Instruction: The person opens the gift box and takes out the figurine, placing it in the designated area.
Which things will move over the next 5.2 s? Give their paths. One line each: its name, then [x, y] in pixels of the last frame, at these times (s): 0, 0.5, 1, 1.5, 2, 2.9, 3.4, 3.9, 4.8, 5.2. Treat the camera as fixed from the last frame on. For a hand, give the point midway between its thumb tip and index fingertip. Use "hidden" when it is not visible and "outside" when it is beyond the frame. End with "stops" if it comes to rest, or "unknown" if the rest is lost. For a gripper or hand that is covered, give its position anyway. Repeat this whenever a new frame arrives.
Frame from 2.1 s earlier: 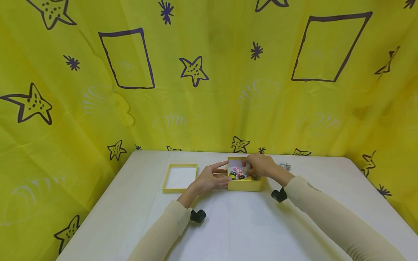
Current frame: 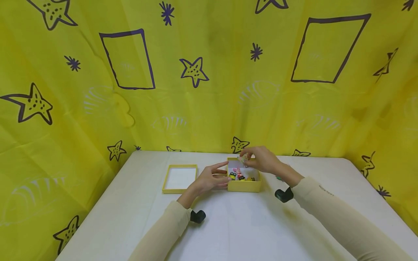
pale gray-green figurine: [243, 160] [243, 160] [247, 159] [255, 159] [264, 158] [281, 160] [289, 164] [295, 169] [292, 176] [291, 177]
right hand: [245, 161] [246, 161] [251, 161] [258, 160] [266, 159] [284, 161] [293, 164] [297, 169] [295, 176] [294, 176]

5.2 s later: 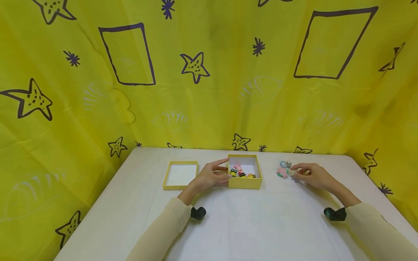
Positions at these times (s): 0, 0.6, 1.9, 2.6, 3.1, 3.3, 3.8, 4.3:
right hand: [296, 174] [296, 174] [297, 172] [296, 162] [286, 153] [281, 152] [267, 148] [255, 150]

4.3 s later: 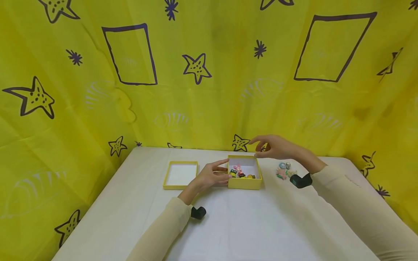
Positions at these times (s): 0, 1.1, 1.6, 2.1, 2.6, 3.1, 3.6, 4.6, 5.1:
right hand: [255, 151] [245, 160] [240, 166] [239, 168] [238, 170] stops

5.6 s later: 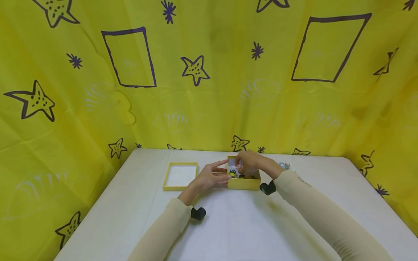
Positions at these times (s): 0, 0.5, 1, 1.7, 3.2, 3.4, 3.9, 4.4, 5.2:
pink and red figurine: [238, 167] [239, 165] [240, 164] [242, 162] [267, 156] [275, 156] [290, 158] [301, 163] [301, 171]
right hand: [240, 171] [240, 168] [240, 167] [243, 167] [268, 158] [275, 158] [292, 162] [303, 167] [304, 173]

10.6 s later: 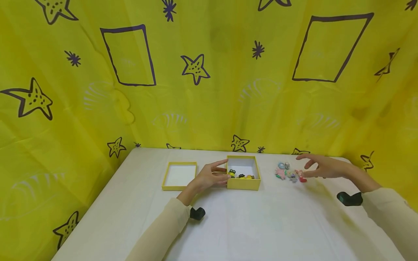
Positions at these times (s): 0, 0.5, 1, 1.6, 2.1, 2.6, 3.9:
right hand: [303, 168] [297, 164] [284, 158] [267, 153] [253, 156] [243, 162] [234, 174]

